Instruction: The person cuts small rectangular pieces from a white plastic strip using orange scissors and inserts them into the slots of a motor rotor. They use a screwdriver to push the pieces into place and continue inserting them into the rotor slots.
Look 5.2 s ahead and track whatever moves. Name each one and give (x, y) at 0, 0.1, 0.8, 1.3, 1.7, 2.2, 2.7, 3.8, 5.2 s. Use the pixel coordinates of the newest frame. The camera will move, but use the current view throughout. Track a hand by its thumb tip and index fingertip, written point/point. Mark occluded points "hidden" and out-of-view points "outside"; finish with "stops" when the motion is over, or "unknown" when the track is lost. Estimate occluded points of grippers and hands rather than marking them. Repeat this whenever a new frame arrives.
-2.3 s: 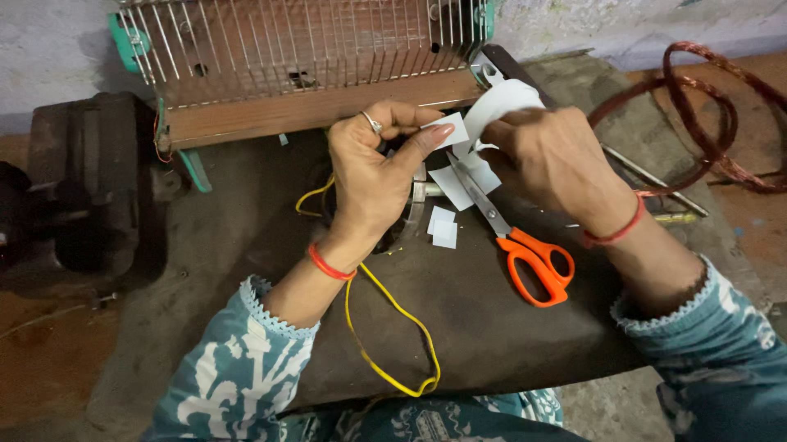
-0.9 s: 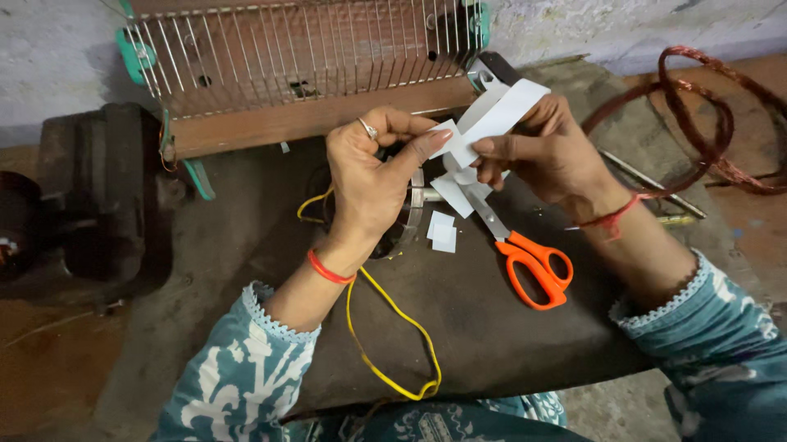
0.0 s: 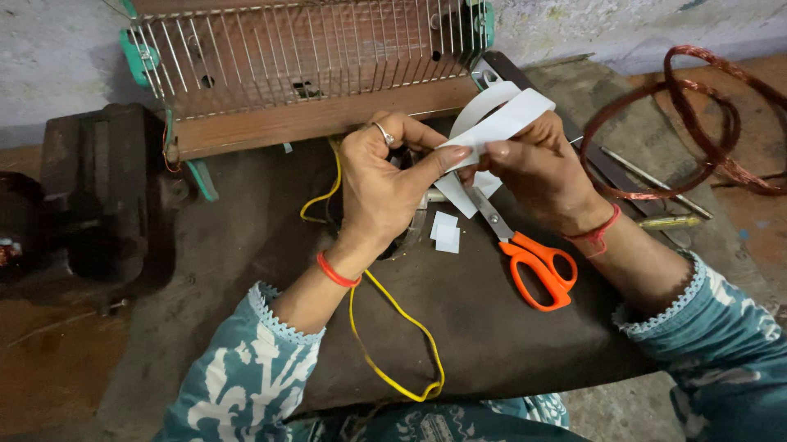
left hand: (459, 150)/(439, 150) (461, 150)/(441, 150) (458, 147)/(443, 142) (455, 152)/(447, 141) (458, 153)/(448, 142) (455, 152)/(448, 144) (461, 150)/(452, 135) (455, 151)/(449, 142) (449, 146)/(441, 140)
right hand: (495, 150)/(474, 144) (474, 160)/(467, 146) (483, 139)/(463, 145) (480, 140)/(463, 148) (483, 136)/(462, 157) (474, 151)/(459, 152) (484, 141)/(468, 145) (480, 145)/(464, 148) (481, 151)/(463, 149)

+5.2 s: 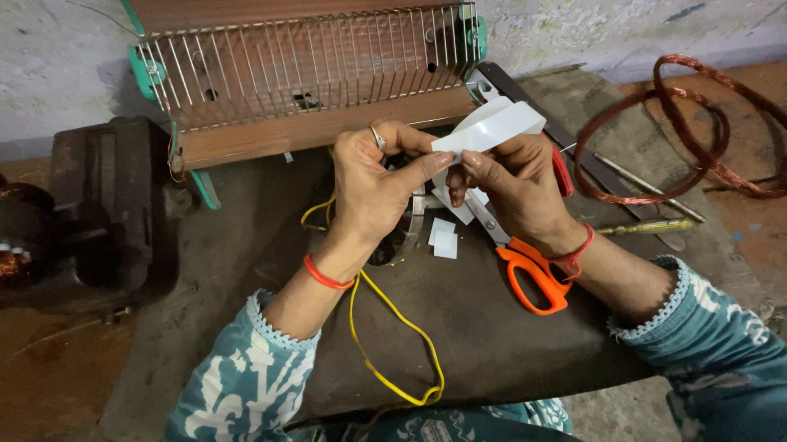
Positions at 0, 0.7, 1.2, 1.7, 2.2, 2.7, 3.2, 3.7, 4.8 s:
orange-handled scissors: (515, 250) (515, 250) (515, 250) (515, 250) (510, 253) (515, 254) (574, 311) (544, 282) (507, 256)
left hand: (443, 156)/(435, 150) (449, 153)/(444, 142) (451, 152)/(448, 142) (444, 150)/(440, 148) (437, 149)/(435, 141) (437, 143)/(434, 138) stops
right hand: (474, 160)/(457, 159) (475, 151)/(457, 155) (473, 148)/(455, 152) (463, 149)/(448, 155) (518, 283)/(512, 253) (531, 289)/(529, 248) (605, 345)/(585, 307) (552, 331)/(545, 280) (514, 303)/(500, 268)

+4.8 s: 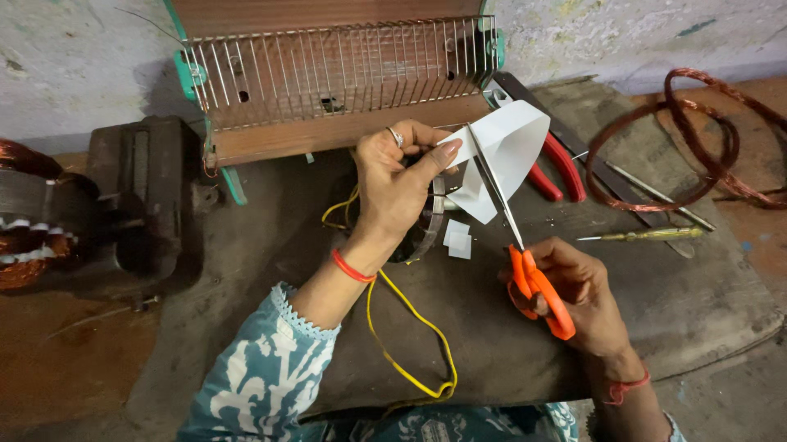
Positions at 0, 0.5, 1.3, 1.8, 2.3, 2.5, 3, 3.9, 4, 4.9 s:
orange-handled scissors: (523, 255) (524, 252) (525, 253) (525, 253) (560, 234) (601, 202) (577, 192) (601, 206) stops
long curled white plastic strip: (512, 138) (513, 140) (514, 142) (514, 152) (524, 155) (594, 128) (623, 135) stops
small white plastic piece: hidden hidden hidden (461, 150) (463, 141) (496, 175) (492, 208) (488, 246) (486, 245) (493, 230)
left hand: (455, 144)/(452, 142) (457, 146)/(454, 143) (456, 149)/(454, 144) (457, 150)/(453, 146) (459, 145)/(449, 146) (484, 191)/(488, 180) (485, 244)/(485, 240) (492, 292)/(490, 277) (500, 286)/(487, 262) (490, 237)/(482, 230)
right hand: (528, 300)/(514, 268) (537, 295)/(520, 259) (536, 294)/(516, 266) (526, 282)/(519, 267) (573, 254)/(575, 237) (611, 220)/(621, 204) (550, 214)/(546, 193) (494, 251)/(481, 231) (502, 264)/(488, 233) (499, 245)/(496, 233)

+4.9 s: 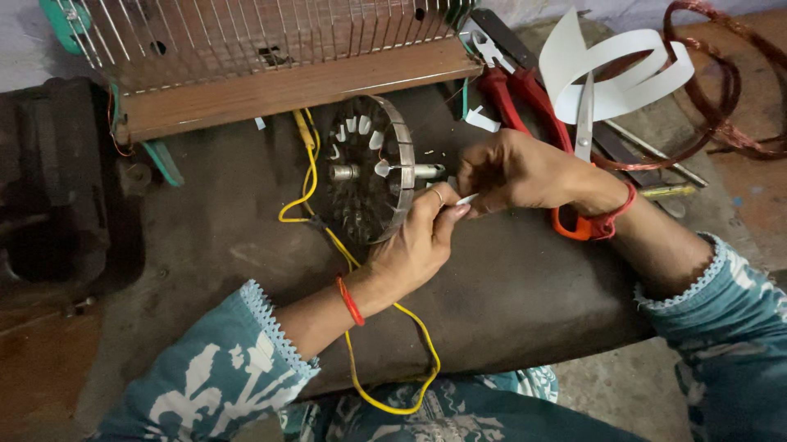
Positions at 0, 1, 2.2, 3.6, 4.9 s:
small white plastic piece: (466, 199) (475, 197) (484, 200) (487, 213) (473, 196)
left hand: (463, 207)/(455, 199) (458, 196)/(464, 201) (473, 208)/(471, 212) (484, 212)/(465, 221) (469, 199)/(462, 202)
right hand: (473, 215)/(469, 201) (480, 197)/(477, 193) (483, 206)/(480, 201) (486, 215)/(478, 212) (474, 197)/(473, 192)

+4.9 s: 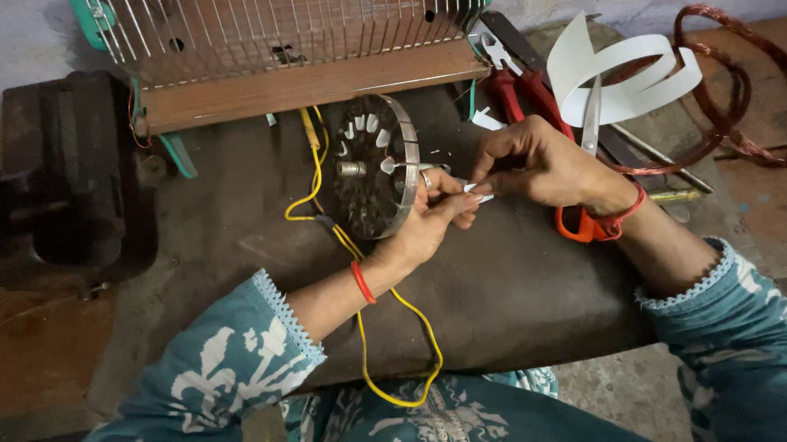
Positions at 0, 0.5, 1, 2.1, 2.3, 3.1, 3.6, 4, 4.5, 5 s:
orange-handled scissors: (587, 160) (587, 160) (587, 160) (587, 160) (587, 160) (587, 160) (587, 160) (581, 158) (581, 232) (581, 189)
long curled white plastic strip: (620, 80) (620, 80) (620, 80) (620, 80) (620, 80) (620, 80) (620, 80) (614, 74) (668, 94) (668, 94)
small white plastic piece: (478, 193) hidden hidden (464, 189) (462, 189) hidden hidden hidden (453, 184) (463, 188)
left hand: (474, 195)/(467, 198) (471, 195)/(465, 197) (465, 195)/(460, 192) (458, 180)/(463, 174) (461, 179)/(465, 179) (466, 184)/(457, 188) (472, 192)/(464, 194) (482, 189)/(479, 182) (462, 232)/(452, 217) (468, 233)/(459, 195)
right hand: (479, 193)/(478, 188) (470, 196)/(474, 187) (470, 182)/(473, 182) (484, 187)/(476, 183) (483, 194)/(474, 184) (466, 206)/(475, 199) (486, 207)/(498, 186) (558, 151)/(590, 125) (575, 234)/(559, 180) (527, 209)/(527, 192)

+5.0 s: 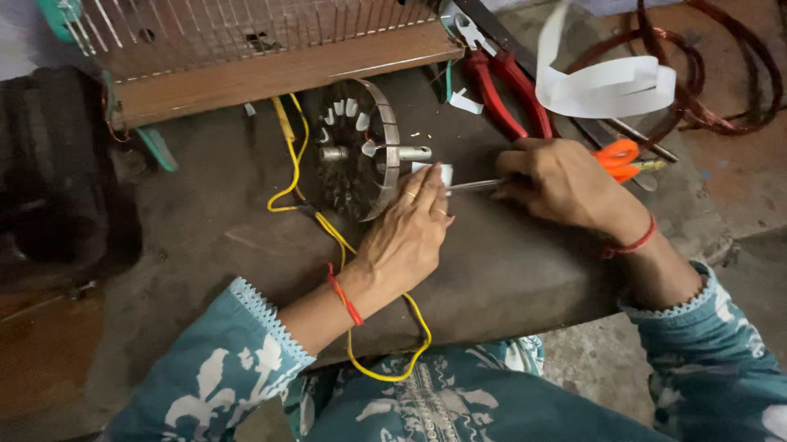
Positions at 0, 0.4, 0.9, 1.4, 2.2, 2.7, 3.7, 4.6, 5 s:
orange-handled scissors: (559, 172) (575, 160) (582, 162) (571, 159) (569, 158) (586, 160) (586, 160) (579, 166) (580, 165)
slotted metal motor rotor with shaft: (357, 151) (357, 151) (350, 159) (341, 155) (282, 164) (291, 158) stops
small white plastic piece: (443, 174) (453, 152) (448, 149) (448, 149) (448, 149) (455, 147) stops
left hand: (449, 220)/(439, 181) (494, 225)/(458, 160) (419, 189)/(420, 138) (404, 195)/(413, 153) (364, 183)/(368, 146) (452, 203)/(458, 149) (488, 206)/(470, 158) (488, 204)/(463, 175) (488, 203)/(465, 166)
right hand: (508, 193)/(508, 175) (531, 169)/(502, 141) (523, 146)/(519, 124) (507, 154)/(518, 144) (501, 155)/(513, 145) (514, 150)/(521, 137) (516, 164)/(508, 147) (517, 170)/(509, 161) (506, 170)/(510, 158)

